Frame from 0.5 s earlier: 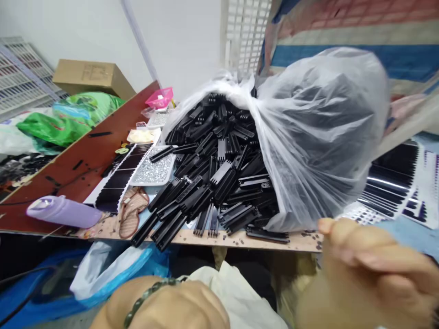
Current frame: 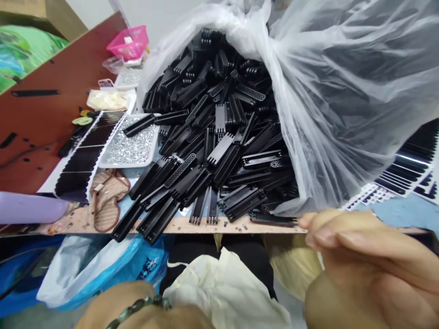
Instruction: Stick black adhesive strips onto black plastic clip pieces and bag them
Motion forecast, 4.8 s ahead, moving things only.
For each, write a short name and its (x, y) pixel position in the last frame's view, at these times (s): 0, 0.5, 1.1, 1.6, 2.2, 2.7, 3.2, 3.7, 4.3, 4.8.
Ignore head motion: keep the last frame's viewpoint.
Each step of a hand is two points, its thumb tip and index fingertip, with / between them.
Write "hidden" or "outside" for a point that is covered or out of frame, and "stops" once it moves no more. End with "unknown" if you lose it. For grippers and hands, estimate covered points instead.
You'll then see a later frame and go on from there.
black lattice plastic clip piece: hidden hidden hidden hidden hidden hidden (205, 204) (207, 216) (204, 220) (213, 231)
black lattice plastic clip piece: hidden hidden hidden hidden hidden hidden hidden (218, 206) (207, 213) (215, 221)
right hand: (396, 278)/(350, 242) (252, 233)/(241, 220) (239, 208)/(224, 197) (212, 173)/(203, 148) (225, 180)/(226, 154) (224, 185)/(223, 163) (227, 166)/(221, 163) (227, 207)/(224, 199) (224, 213)/(215, 206) (222, 212)/(218, 217)

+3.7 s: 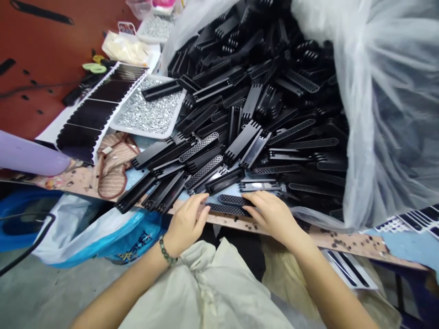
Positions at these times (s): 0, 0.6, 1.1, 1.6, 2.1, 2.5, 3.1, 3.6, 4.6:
black lattice plastic clip piece: (226, 210) (221, 213) (229, 227) (228, 224) (228, 219) (231, 221) (221, 225) (225, 228) (235, 216)
black lattice plastic clip piece: (235, 200) (222, 205) (230, 216) (229, 214) (228, 211) (232, 213) (221, 217) (224, 217) (238, 209)
black lattice plastic clip piece: (261, 186) (261, 186) (261, 186) (261, 186) (224, 184) (235, 182) (223, 197) (224, 208) (241, 204)
black lattice plastic clip piece: hidden hidden hidden hidden hidden hidden (265, 188) (258, 196) (243, 195)
left hand: (207, 209)/(210, 196) (210, 216)/(214, 199) (204, 222)/(217, 207) (210, 223)/(223, 206) (205, 218)/(214, 203) (211, 220)/(218, 207) (199, 220)/(207, 207) (204, 219)/(216, 201) (220, 213)/(230, 198)
right hand: (245, 204)/(242, 195) (241, 210)/(230, 200) (238, 208)/(232, 212) (237, 219)/(228, 210) (231, 186)/(228, 186) (244, 183)/(239, 183) (232, 203)/(222, 195) (256, 200)/(242, 190) (241, 190)/(235, 185)

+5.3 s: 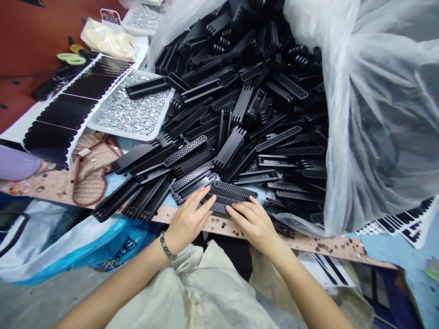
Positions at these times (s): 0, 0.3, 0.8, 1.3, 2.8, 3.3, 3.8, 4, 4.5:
black lattice plastic clip piece: (224, 212) (224, 213) (224, 217) (221, 222) stops
black lattice plastic clip piece: (226, 205) (227, 206) (225, 208) (223, 214) stops
black lattice plastic clip piece: (230, 196) (230, 197) (228, 200) (224, 205) stops
black lattice plastic clip piece: (235, 189) (234, 190) (233, 193) (227, 198) stops
black plastic clip piece: (257, 176) (257, 176) (260, 177) (234, 188) (230, 191) stops
bunch of black plastic clip pieces: hidden hidden hidden hidden (187, 193) (187, 193) (181, 194) (180, 194) (220, 80)
left hand: (207, 211)/(218, 196) (207, 215)/(219, 200) (222, 219)/(228, 192) (217, 225)/(222, 197) (223, 229)/(226, 198) unknown
right hand: (237, 219)/(225, 209) (237, 220)/(227, 211) (258, 183)/(248, 172) (240, 190)/(235, 182) (229, 183)/(232, 178) (259, 121)/(257, 108) (181, 192)/(176, 185) (179, 186)/(179, 186) (216, 103)/(210, 76)

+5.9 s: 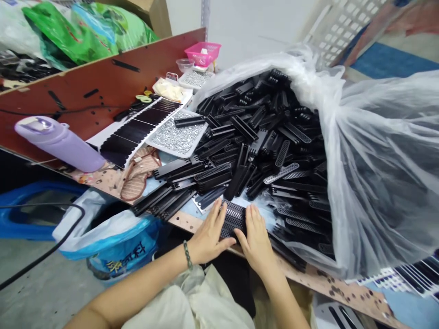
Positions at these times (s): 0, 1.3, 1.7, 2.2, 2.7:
left hand: (233, 244)/(226, 208) (177, 138)/(175, 136) (180, 137)/(180, 137) (169, 117)/(170, 122) (239, 193)/(235, 201)
right hand: (238, 229)/(249, 208) (229, 111)/(235, 97) (180, 141)/(181, 142) (178, 134)/(176, 136) (246, 208)/(242, 208)

